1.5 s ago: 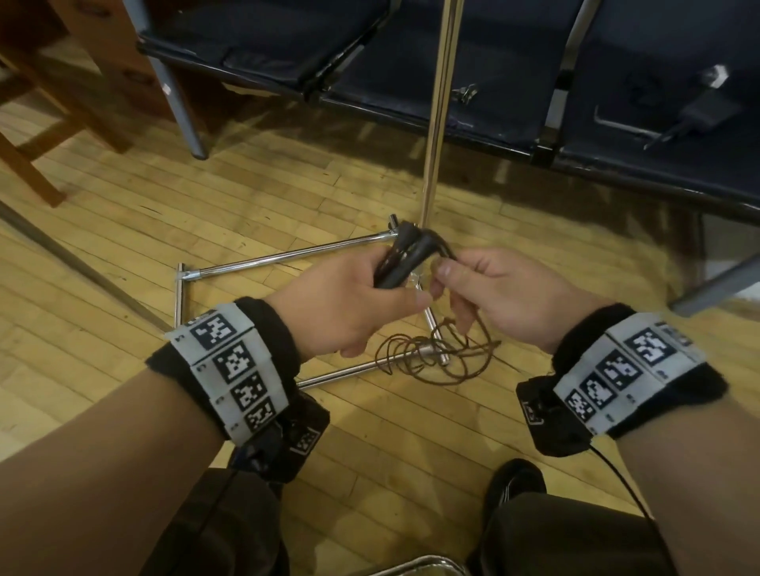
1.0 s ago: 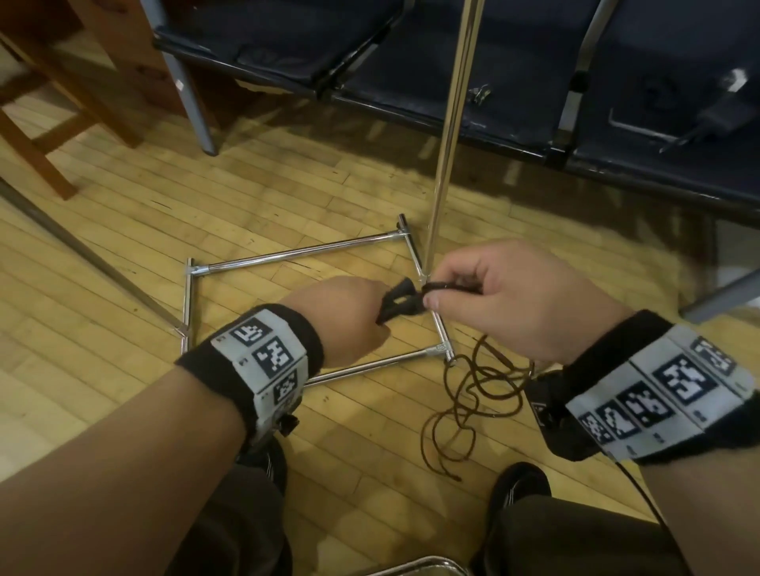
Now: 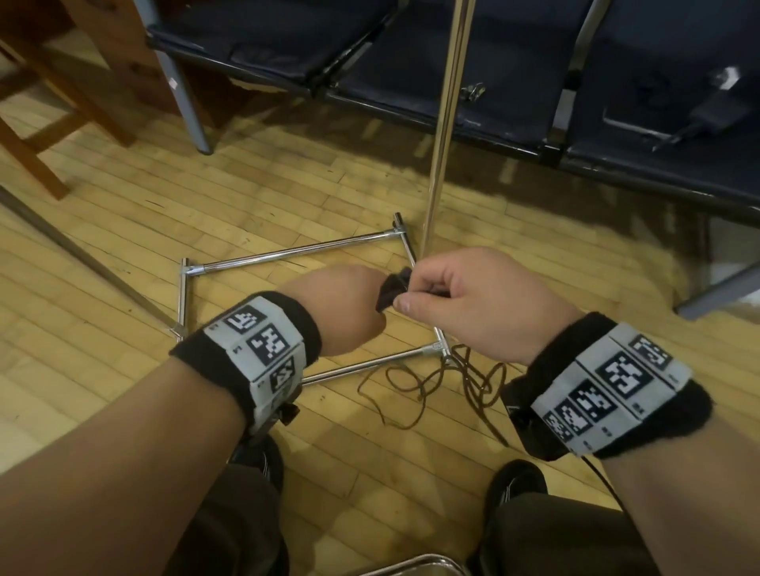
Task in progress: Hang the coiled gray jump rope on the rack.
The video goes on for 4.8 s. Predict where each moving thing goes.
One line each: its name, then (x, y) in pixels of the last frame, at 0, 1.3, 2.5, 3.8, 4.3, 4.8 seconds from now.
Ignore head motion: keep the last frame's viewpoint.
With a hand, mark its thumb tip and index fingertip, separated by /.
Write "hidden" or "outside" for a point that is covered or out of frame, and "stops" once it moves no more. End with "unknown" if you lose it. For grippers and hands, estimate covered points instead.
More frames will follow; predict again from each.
dark jump rope with black handles: (393, 291) (372, 319) (321, 187) (347, 195) (390, 289) (476, 325)
left hand: (382, 308)/(380, 312) (350, 329)/(356, 328) (360, 201)/(344, 196) (377, 226)/(368, 215) (367, 314)/(370, 302) (466, 351)/(457, 364)
right hand: (395, 298)/(412, 317) (383, 312)/(382, 321) (394, 265)/(375, 288) (404, 287)/(396, 307) (397, 312)/(396, 333) (451, 270)/(454, 295)

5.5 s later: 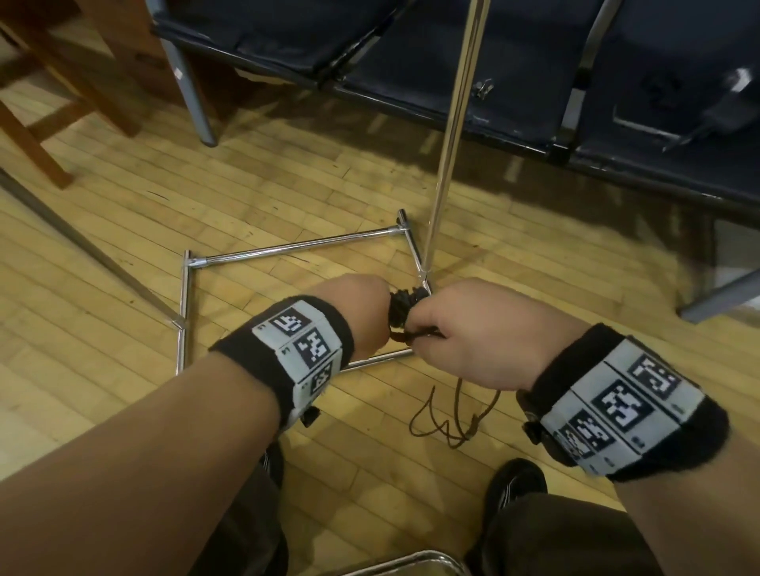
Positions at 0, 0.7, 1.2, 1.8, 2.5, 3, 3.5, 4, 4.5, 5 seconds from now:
dark jump rope with black handles: (404, 309) (414, 236) (440, 354) (443, 231) (456, 331) (394, 246) (395, 333) (423, 235) (419, 354) (385, 207)
left hand: (379, 326)/(377, 315) (407, 285)/(405, 286) (417, 347)/(414, 344) (445, 265)/(433, 277) (433, 352)/(427, 350) (386, 277)/(381, 289) (384, 346)/(379, 347) (417, 287)/(421, 279) (394, 366)/(392, 364) (390, 258)/(384, 256)
right hand: (411, 332)/(407, 347) (439, 273)/(446, 319) (412, 341)/(427, 335) (458, 254)/(449, 292) (455, 278)/(456, 297) (400, 315)/(404, 319) (399, 320)/(398, 328) (436, 253)/(421, 282) (407, 297)/(411, 310) (409, 278)/(410, 308)

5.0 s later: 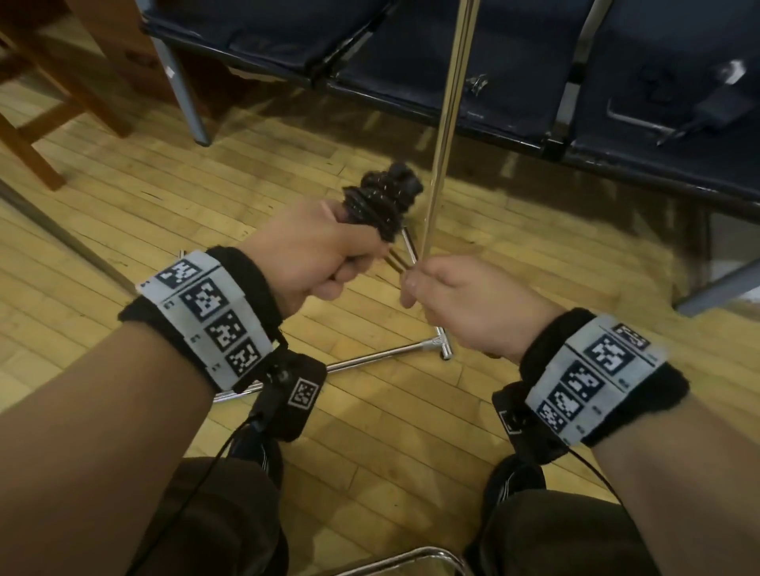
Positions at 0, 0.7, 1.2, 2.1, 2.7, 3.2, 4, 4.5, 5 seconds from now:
dark jump rope with black handles: (378, 204) (443, 345) (464, 357) (427, 321) (418, 340) (404, 324) (411, 286) (417, 280) hidden
left hand: (384, 256)/(378, 254) (412, 369)/(411, 362) (483, 420)/(444, 392) (454, 350)/(428, 311) (422, 371)/(405, 329) (399, 350)/(397, 331) (432, 309)/(429, 285) (463, 280)/(451, 266) unknown
right hand: (404, 275)/(405, 306) (402, 284)/(420, 300) (438, 265)/(452, 267) (476, 232)/(475, 228) (433, 254)/(426, 248) (420, 267)/(405, 270) (418, 259)/(407, 248) (424, 204)/(413, 223) unknown

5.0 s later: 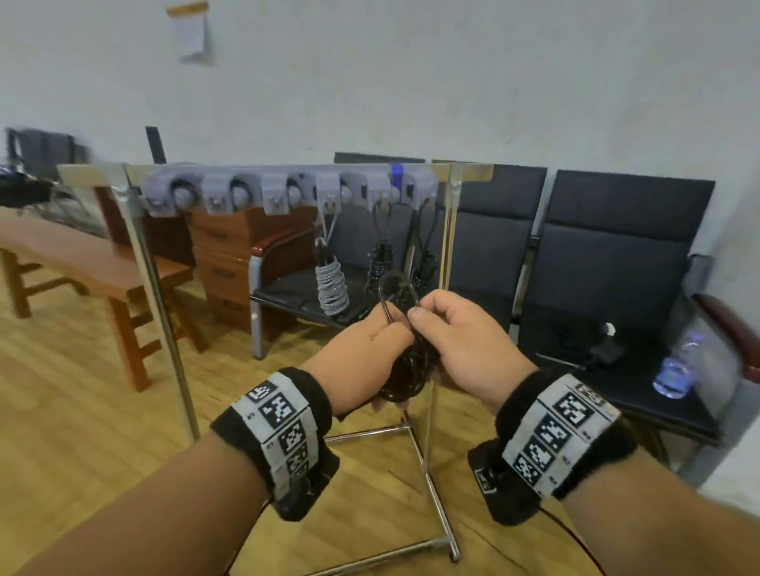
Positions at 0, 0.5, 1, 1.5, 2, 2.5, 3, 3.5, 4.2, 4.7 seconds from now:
dark jump rope with black handles: (406, 362) (391, 350) (394, 376) (392, 362) (395, 400) (375, 369) (369, 332) (379, 331) (431, 388) (422, 377)
left hand: (411, 332)/(414, 331) (405, 313)/(407, 330) (421, 389)/(422, 361) (434, 389)/(413, 341) (422, 379)/(427, 351) (393, 338)/(387, 331) (393, 318)/(373, 300) (385, 311)/(355, 313) (441, 394)/(461, 352) (437, 328)/(447, 335)
right hand: (412, 307)/(410, 325) (401, 274)/(399, 299) (404, 293)/(409, 323) (451, 261)/(458, 303) (461, 268)/(458, 304) (458, 292)/(464, 327) (444, 306)/(444, 353) (451, 327)/(454, 360) (476, 347)/(468, 380) (466, 354)/(456, 323)

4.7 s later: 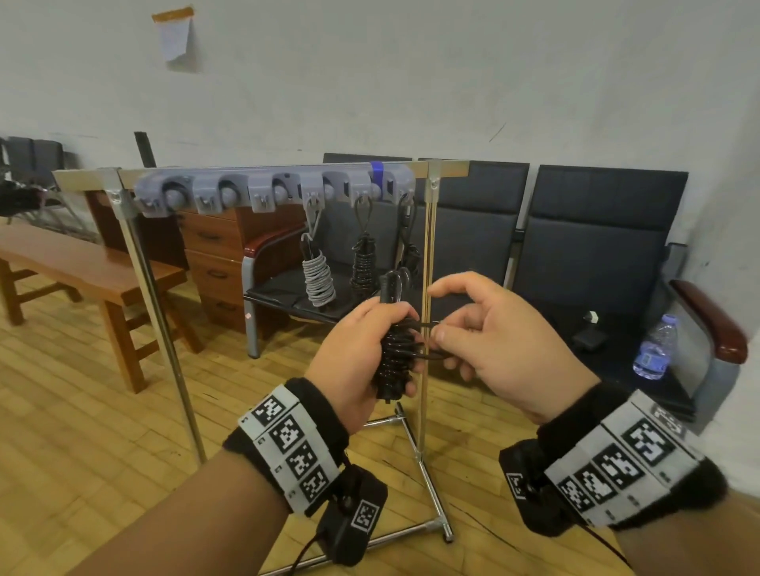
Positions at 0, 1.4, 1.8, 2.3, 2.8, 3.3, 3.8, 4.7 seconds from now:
dark jump rope with black handles: (395, 353) (402, 352) (397, 356) (390, 346) (374, 357) (333, 353) (307, 333) (264, 308)
left hand: (409, 309)/(419, 315) (407, 308)/(419, 315) (396, 295)/(419, 323) (394, 298)/(400, 324) (394, 309)/(409, 327) (350, 377)/(348, 366) (334, 352)/(329, 337) (249, 244)/(254, 253)
right hand: (434, 330)/(424, 303) (414, 297)/(424, 278) (412, 301)/(414, 302) (412, 306)/(403, 292) (403, 302)/(402, 279) (399, 295)/(406, 276) (367, 265)/(344, 275) (263, 243)/(254, 253)

